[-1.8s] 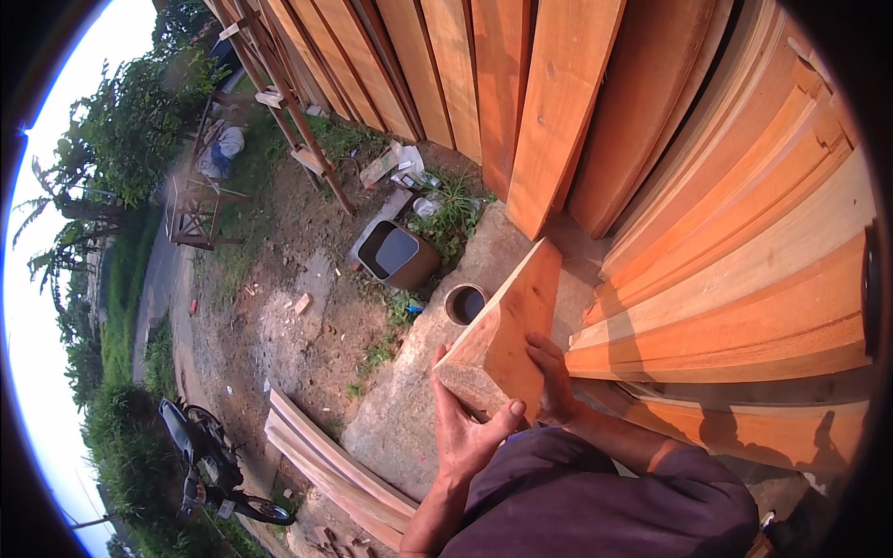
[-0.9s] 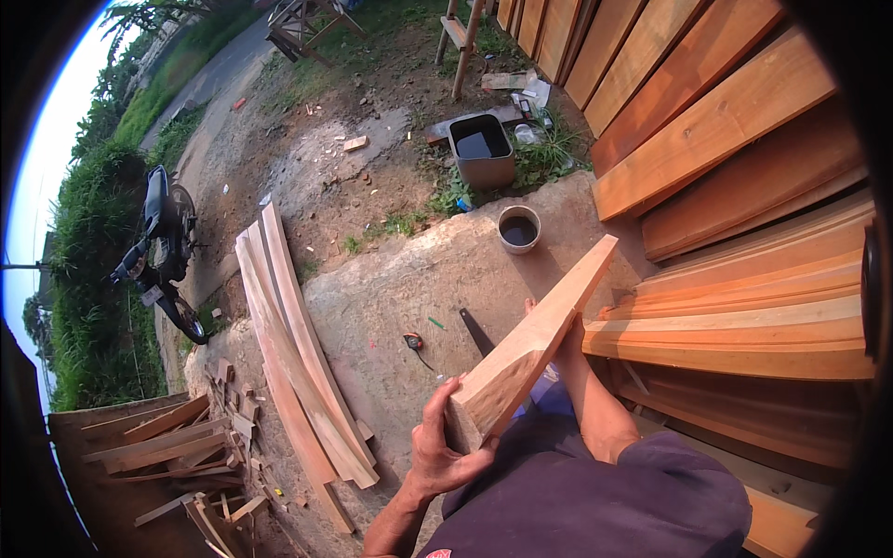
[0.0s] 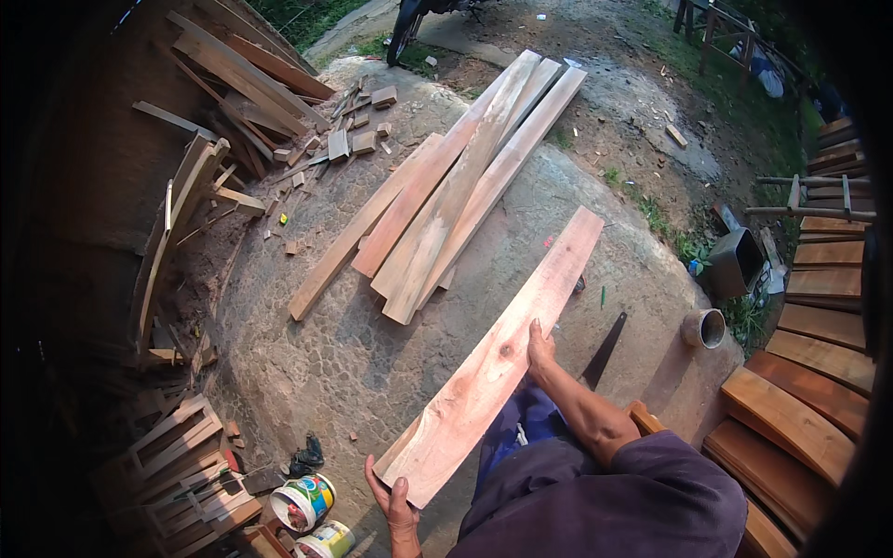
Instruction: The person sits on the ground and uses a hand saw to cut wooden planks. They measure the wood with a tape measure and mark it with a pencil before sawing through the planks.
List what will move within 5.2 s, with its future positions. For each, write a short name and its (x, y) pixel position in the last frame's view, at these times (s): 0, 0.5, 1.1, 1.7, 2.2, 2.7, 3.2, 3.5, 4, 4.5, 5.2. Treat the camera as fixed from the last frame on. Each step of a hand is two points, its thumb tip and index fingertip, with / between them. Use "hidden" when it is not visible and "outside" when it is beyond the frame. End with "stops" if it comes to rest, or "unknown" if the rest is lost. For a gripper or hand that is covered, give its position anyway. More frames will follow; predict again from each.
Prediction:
short reddish plank with a knot: (508, 349) (475, 334) (474, 309) (479, 288) stops
black and orange tape measure: (578, 285) (578, 285) (578, 285) (578, 285) (578, 285) (547, 286) (483, 330) (480, 333) (479, 333) (482, 323) (477, 320)
green pencil: (603, 296) (603, 296) (603, 296) (603, 296) (602, 282) (546, 269) (484, 311) (485, 309) (523, 243) (525, 243) (542, 243)
left hand: (403, 480)/(373, 453) (379, 424)/(367, 420) (378, 390)/(373, 396) (403, 357)/(395, 350) (473, 339)/(467, 328) (513, 310)/(505, 299) (477, 323)/(481, 323) (484, 332)/(480, 332) (480, 323)/(480, 327) (484, 307)/(484, 311) (474, 308)/(473, 312)
right hand: (534, 319)/(534, 326) (481, 304)/(490, 307) (540, 298)/(546, 293) (606, 309)/(608, 305) (601, 284)/(609, 279) (543, 282)/(552, 278) (487, 324)/(485, 321) (484, 323)/(486, 319) (519, 244)/(518, 247) (523, 245)/(523, 250) (536, 251)/(538, 243)

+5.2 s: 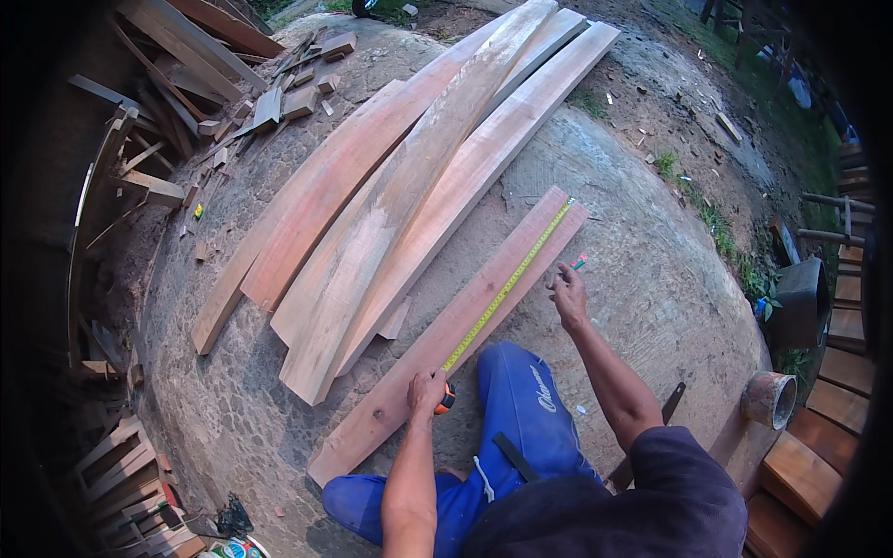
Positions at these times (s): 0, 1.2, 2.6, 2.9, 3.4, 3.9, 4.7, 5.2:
black and orange tape measure: (444, 399) (437, 402) (436, 400) (436, 400) (436, 401) (435, 402) (431, 405) (422, 414)
green pencil: (575, 266) (563, 220) (571, 241) (569, 226) (564, 219) (562, 220) (550, 248) (517, 288)
left hand: (441, 372)/(439, 376) (436, 375)/(431, 378) (435, 374)/(432, 380) (436, 374)/(431, 378) (436, 374)/(431, 380) (436, 375)/(430, 380) (436, 378)/(434, 385) (429, 390)/(430, 394)
right hand: (556, 276)/(558, 262) (564, 225)/(560, 220) (565, 242)/(570, 233) (568, 228)/(569, 221) (564, 223)/(562, 218) (564, 223)/(559, 218) (545, 252)/(550, 251) (502, 290)/(497, 294)

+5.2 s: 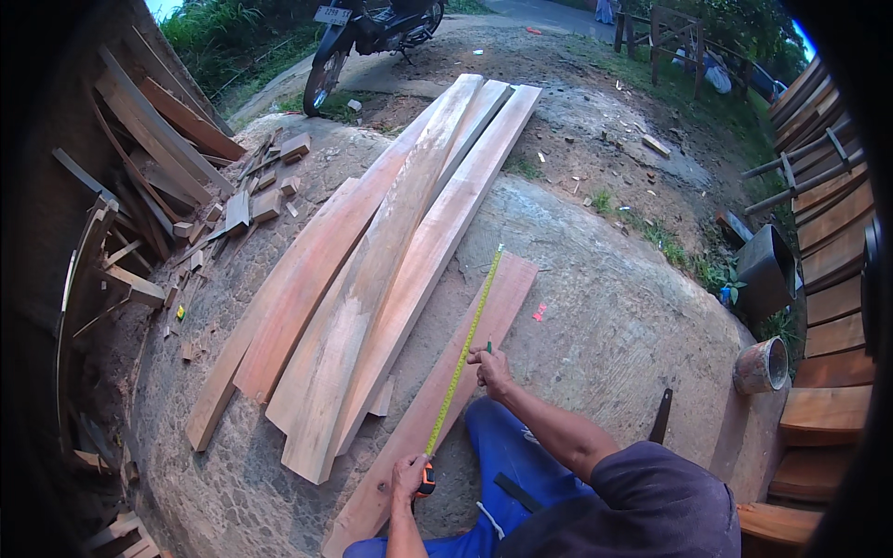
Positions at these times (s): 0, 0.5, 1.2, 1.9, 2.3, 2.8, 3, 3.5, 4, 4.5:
black and orange tape measure: (424, 478) (401, 508) (373, 544) (382, 529) (390, 519) (388, 522) stops
green pencil: (488, 349) (444, 396) (466, 362) (476, 348) (409, 440) (388, 484) (389, 485) (388, 483) (391, 482) (384, 451)
left hand: (426, 457)/(428, 461) (402, 488)/(406, 490) (369, 525)/(363, 524) (378, 512)/(374, 511) (376, 512)/(374, 510) (372, 515)/(371, 513) stops
right hand: (475, 353)/(471, 358) (432, 401)/(436, 409) (461, 374)/(468, 373) (458, 356)/(466, 359) (416, 446)/(408, 433) (390, 483)/(387, 480) (392, 482)/(389, 480) (392, 480)/(388, 477) (393, 479)/(390, 476) (394, 459)/(378, 454)

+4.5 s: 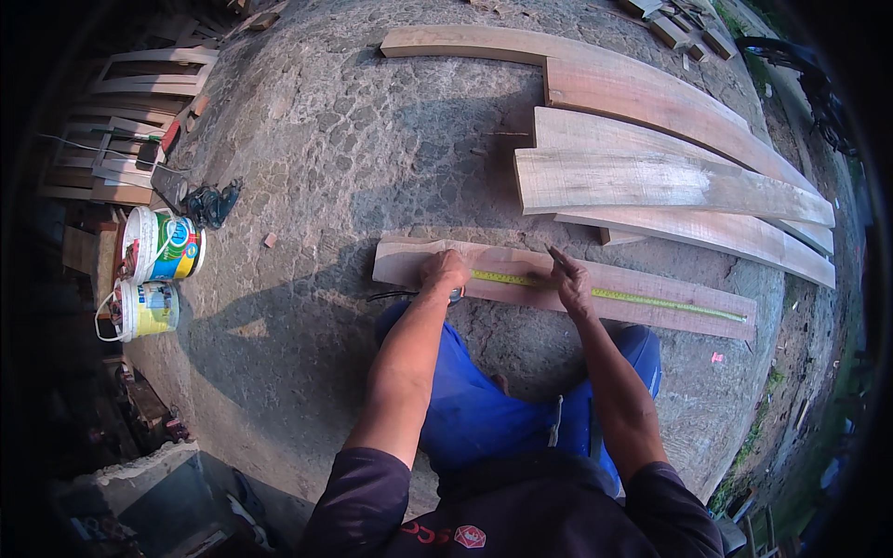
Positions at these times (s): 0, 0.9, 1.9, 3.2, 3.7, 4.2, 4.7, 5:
black and orange tape measure: (455, 292) (438, 291) (442, 288) (527, 388) (543, 376) (584, 345) (655, 400) (642, 410)
green pencil: (555, 257) (574, 265) (488, 269) hidden hidden (616, 323) (685, 400) (662, 406)
left hand: (459, 273)/(455, 268) (444, 275)/(439, 268) (446, 272)/(442, 266) (531, 410)/(546, 362) (543, 395)/(554, 336) (578, 366)/(578, 306) (442, 282)/(445, 222) (445, 303)/(447, 263)
right hand: (552, 272)/(548, 251) (572, 276)/(568, 262) (493, 272)/(490, 265) (705, 332)/(695, 324) (662, 324)/(652, 315) (598, 333)/(595, 323) (667, 393)/(666, 391) (643, 409)/(644, 404)

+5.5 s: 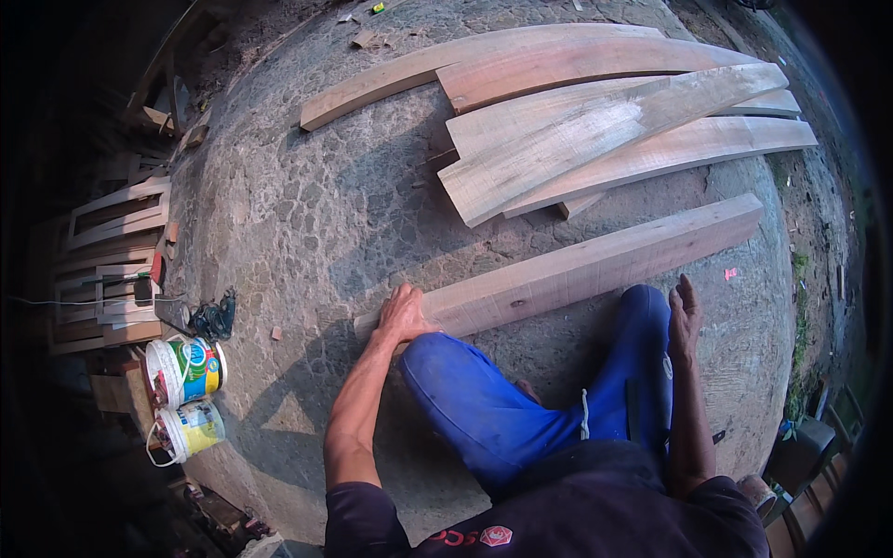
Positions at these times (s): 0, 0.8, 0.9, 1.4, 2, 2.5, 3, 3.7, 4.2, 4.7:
short reddish plank with a knot: (565, 275) (573, 241) (592, 200) (613, 101) (611, 97) (583, 89) (592, 95) (598, 86) stops
hand saw with wooden handle: (716, 438) (716, 438) (716, 438) (716, 438) (687, 453) (677, 458) (678, 459) (710, 463) (750, 385) (746, 280)
left hand: (435, 330)/(418, 297) (426, 321)/(395, 281) (437, 302)/(400, 260) (530, 145)/(493, 106) (513, 138)/(478, 113) (522, 153)/(496, 148) (522, 153)/(486, 116) (505, 128)/(468, 105) (495, 93)/(469, 113) (495, 91)/(468, 116)
right hand: (672, 296)/(684, 278) (660, 234)/(639, 225) (674, 190)/(658, 191) (721, 216)/(721, 202) (663, 457)/(678, 473) (651, 450)/(665, 469) (654, 442)/(667, 460) (667, 443)/(669, 453) (689, 423)/(690, 420) (701, 368)/(709, 356)

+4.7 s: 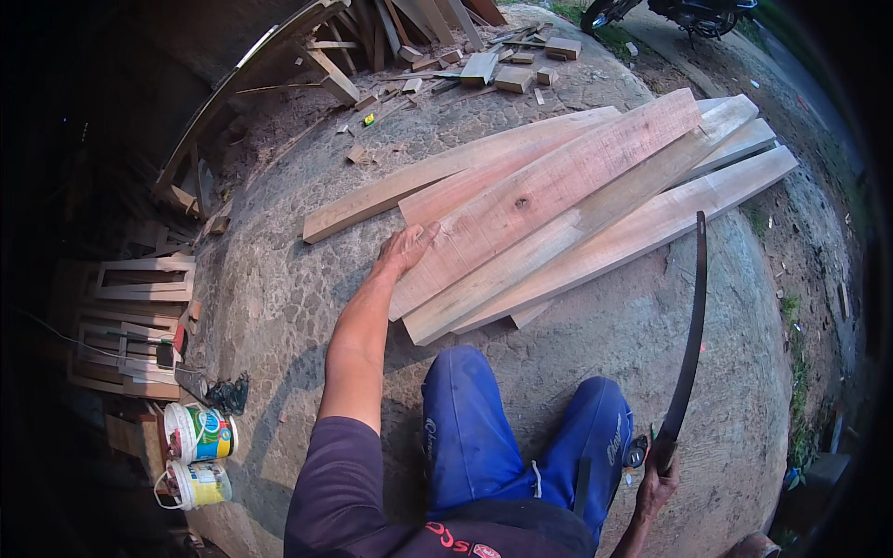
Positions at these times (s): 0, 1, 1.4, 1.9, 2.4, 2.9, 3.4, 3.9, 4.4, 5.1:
short reddish plank with a knot: (547, 190) (561, 208) (552, 204) (549, 202) (570, 193) (605, 179) stops
hand saw with wooden handle: (688, 365) (494, 304) (485, 305) (488, 293) (528, 282) (562, 196) (526, 192) (577, 217) (578, 213) (580, 192)
left hand: (438, 224)/(425, 244) (470, 250)/(436, 235) (440, 247)/(437, 237) (432, 229)/(428, 236) (464, 232)/(447, 231) (493, 189)/(490, 199) (500, 196)/(499, 201) (497, 194)/(493, 200) (505, 190)/(489, 195) (518, 231)/(486, 200)
right hand: (654, 453)/(665, 440) (544, 381)/(565, 347) (545, 383)/(561, 349) (542, 371)/(555, 334) (545, 381)/(563, 342) (596, 321)/(615, 285) (588, 328)/(611, 293) (602, 346)/(622, 306) (595, 339)/(614, 302) (583, 284)/(598, 252)

